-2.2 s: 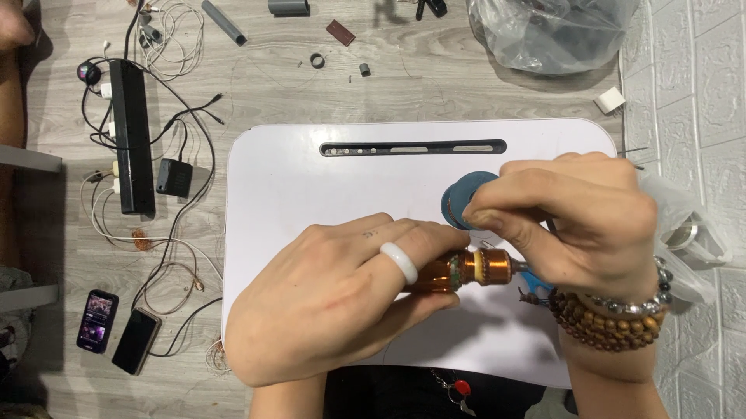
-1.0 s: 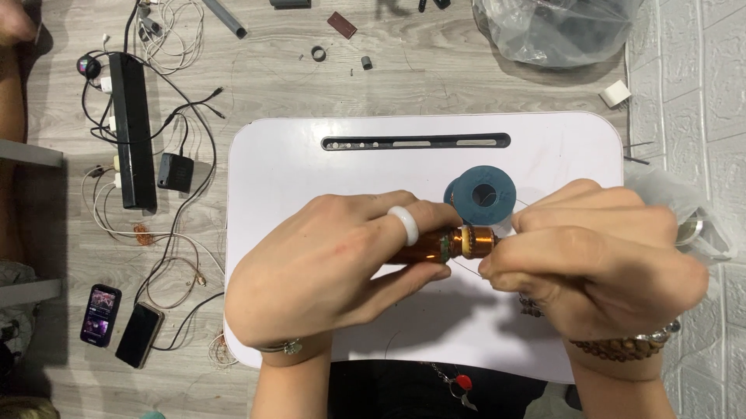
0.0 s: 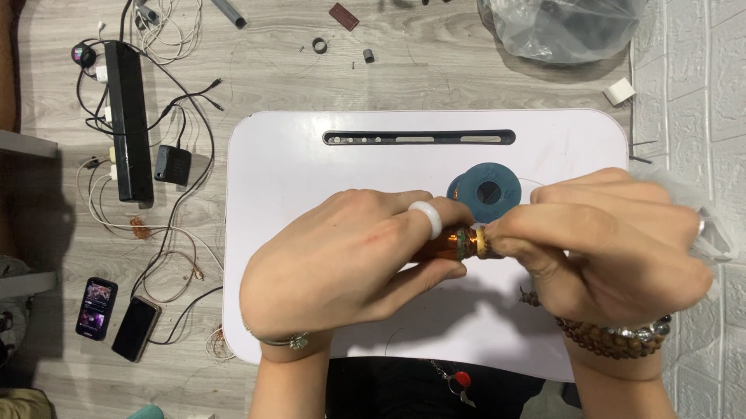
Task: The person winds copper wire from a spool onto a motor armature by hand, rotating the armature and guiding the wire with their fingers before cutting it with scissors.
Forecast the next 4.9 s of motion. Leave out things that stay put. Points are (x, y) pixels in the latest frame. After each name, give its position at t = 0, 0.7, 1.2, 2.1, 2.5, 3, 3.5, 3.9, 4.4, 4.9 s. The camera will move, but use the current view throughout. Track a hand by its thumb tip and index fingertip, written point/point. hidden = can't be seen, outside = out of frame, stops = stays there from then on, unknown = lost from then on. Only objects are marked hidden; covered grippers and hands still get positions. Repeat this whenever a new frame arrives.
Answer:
copper-wound motor armature: (449, 243) (415, 239) (398, 183) (423, 255) (390, 211) (407, 263) (424, 271) (421, 283) (386, 240) (402, 239)
thin copper wire strand: (484, 236) (450, 219) (429, 207) hidden hidden (437, 216) (449, 221) (450, 207) hidden hidden
left hand: (456, 266)/(453, 224) (435, 281)/(438, 191) (417, 209)/(407, 142) (437, 288)/(450, 200) (417, 240)/(409, 165) (425, 289)/(421, 234) (444, 292)/(424, 241) (437, 305)/(445, 250) (412, 262)/(408, 203) (427, 269)/(426, 197)
right hand: (508, 232)/(501, 214) (443, 162)/(438, 161) (443, 220)/(441, 210) (455, 199)/(447, 193) (435, 219)/(430, 197) (440, 189)/(434, 192) (453, 184)/(447, 180) (450, 172)/(438, 176) (487, 205)/(416, 161) (477, 234)/(435, 192)

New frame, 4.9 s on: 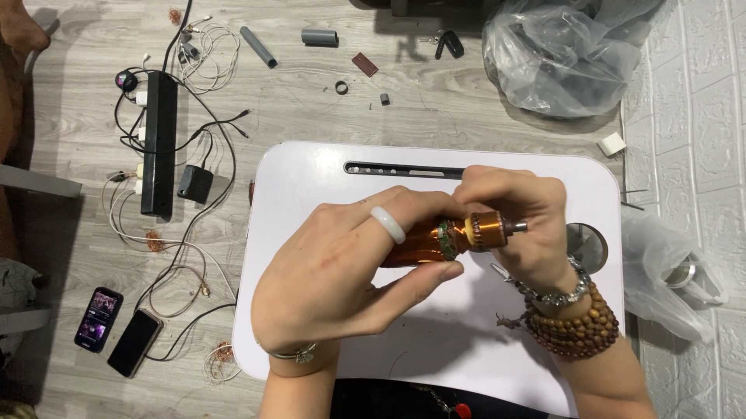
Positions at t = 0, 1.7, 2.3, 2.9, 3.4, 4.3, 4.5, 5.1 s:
copper-wound motor armature: (431, 241) (464, 172) (456, 170) (474, 208) (473, 210) (474, 199) stops
thin copper wire strand: hidden hidden (485, 190) (505, 202) (504, 220) (507, 243) (506, 246) (508, 237)
left hand: (452, 268)/(455, 205) (472, 199)/(462, 152) (470, 199)/(464, 126) (481, 233)/(481, 175) (475, 233)/(478, 177) (483, 214)/(490, 180) (484, 213)/(492, 184) (489, 211)/(493, 180)
right hand: (497, 242)/(455, 209) (534, 177)/(531, 176) (494, 189)/(494, 188) (518, 198)/(515, 187) (518, 213)/(514, 210) (530, 229)/(525, 247) (526, 241)/(520, 252) (510, 248)/(520, 241)

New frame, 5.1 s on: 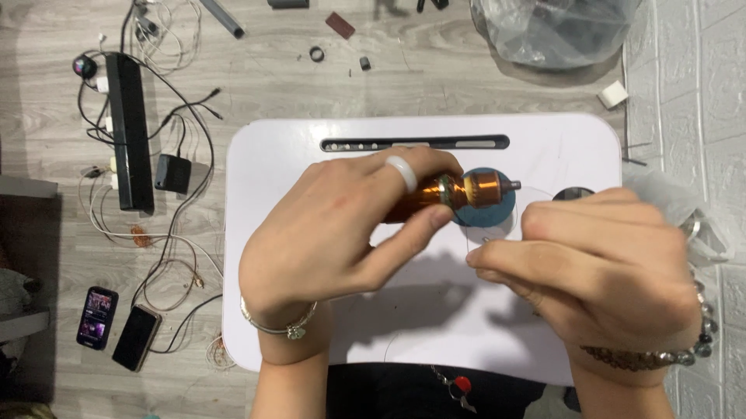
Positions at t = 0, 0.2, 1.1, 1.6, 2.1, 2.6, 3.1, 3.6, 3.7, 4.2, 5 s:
copper-wound motor armature: (431, 194) (421, 188) (456, 220) (460, 234) (464, 253) (461, 254) (417, 180) (452, 216) (455, 226) (461, 253) (415, 181)
thin copper wire strand: (467, 242) (451, 246) (474, 236) (475, 216) (488, 218) (468, 206) (446, 193) (469, 216) (472, 215) (484, 224) (435, 198)
left hand: (443, 215)/(452, 175) (433, 203)/(459, 166) (464, 238)/(469, 187) (474, 253)/(472, 206) (490, 277)/(483, 212) (470, 274)/(504, 205) (444, 201)/(431, 137) (456, 225)/(455, 186) (460, 231)/(455, 197) (458, 267)/(447, 221) (427, 201)/(418, 152)
right hand: (469, 255)/(481, 245) (460, 266)/(466, 257) (480, 233)/(487, 228) (486, 212)/(488, 197) (503, 195)/(498, 197) (485, 197)/(474, 197) (462, 202)/(462, 193) (475, 213)/(488, 207) (478, 211)/(490, 205) (482, 209)/(480, 207) (449, 202)/(445, 200)

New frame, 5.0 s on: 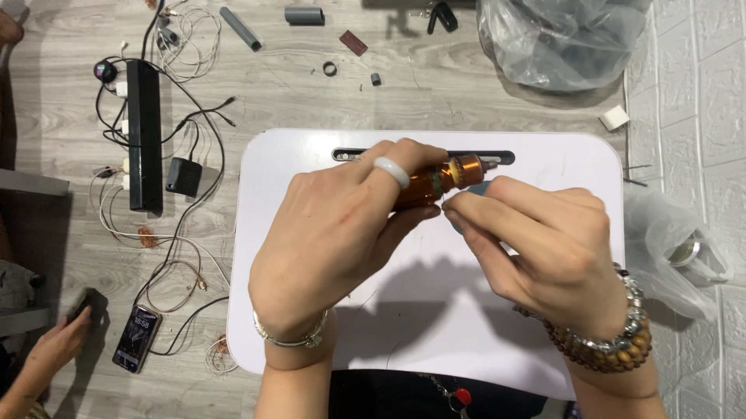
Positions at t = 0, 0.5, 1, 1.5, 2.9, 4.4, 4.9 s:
copper-wound motor armature: (424, 186) (451, 236) (419, 182) (442, 210) (434, 198) (407, 183) (422, 192)
thin copper wire strand: (443, 203) (474, 222) (468, 210) (463, 199) (445, 227) (442, 204) (451, 202)
left hand: (435, 205)/(428, 158) (455, 254)/(434, 221) (433, 203)/(435, 143) (443, 221)/(442, 184) (441, 219)/(447, 169) (432, 211)/(432, 152) (440, 219)/(436, 156)
right hand: (457, 207)/(453, 205) (478, 216)/(481, 210) (452, 195)/(450, 193) (470, 189)/(469, 180) (457, 233)/(450, 223) (452, 204)/(454, 201) (458, 204)/(471, 205)

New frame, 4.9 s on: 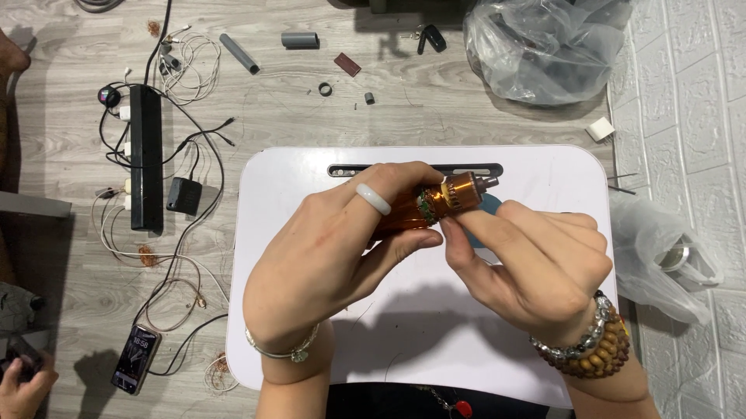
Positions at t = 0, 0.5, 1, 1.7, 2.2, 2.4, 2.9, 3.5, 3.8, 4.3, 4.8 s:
copper-wound motor armature: (414, 209) (416, 208) (416, 184) (451, 255) (399, 186) (413, 202) (436, 257) (410, 202) (428, 238) (393, 205) (422, 217)
thin copper wire strand: (443, 219) (444, 220) (440, 201) (469, 228) (420, 204) (439, 214) (454, 234) (433, 216) (447, 222) (444, 222) (441, 222)
left hand: (432, 236)/(426, 175) (434, 228)/(429, 169) (426, 212)/(417, 160) (451, 274)/(447, 222) (406, 204)/(401, 153) (422, 212)/(412, 178) (430, 272)/(427, 229) (416, 213)/(406, 180) (436, 245)/(425, 217) (409, 224)/(407, 173) (428, 228)/(430, 191)
right hand: (450, 221)/(463, 221) (458, 217)/(462, 214) (457, 222)/(449, 211) (475, 214)/(472, 213) (435, 213)/(434, 212) (445, 217)/(449, 213) (463, 221)/(456, 219) (445, 219)/(444, 216) (456, 210)/(455, 212) (434, 224)/(429, 216) (446, 221)/(448, 215)

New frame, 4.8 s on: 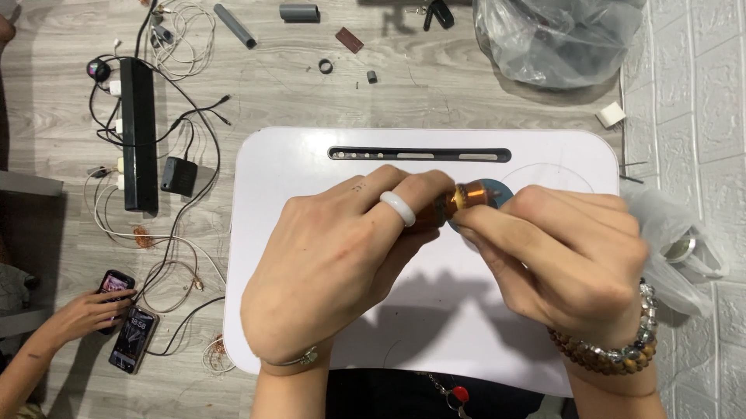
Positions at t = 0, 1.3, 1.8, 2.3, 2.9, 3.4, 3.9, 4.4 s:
copper-wound motor armature: (434, 211) (449, 236) (428, 207) (441, 216) (471, 254) (462, 254) (440, 193) (462, 198)
thin copper wire strand: (455, 218) (470, 224) (451, 240) (457, 241) (491, 240) (486, 214) (484, 211) (482, 208)
left hand: (439, 223)/(443, 183) (453, 247)/(450, 207) (444, 232)/(442, 169) (445, 235)/(453, 181) (487, 261)/(483, 218) (464, 273)/(483, 220) (472, 229)/(466, 155) (466, 210)/(475, 161)
right hand: (461, 217)/(463, 211) (480, 211)/(484, 212) (464, 259)/(462, 246) (469, 257)/(461, 251) (501, 232)/(501, 224) (501, 199)/(490, 196) (495, 198)/(497, 204) (494, 217)/(493, 202)

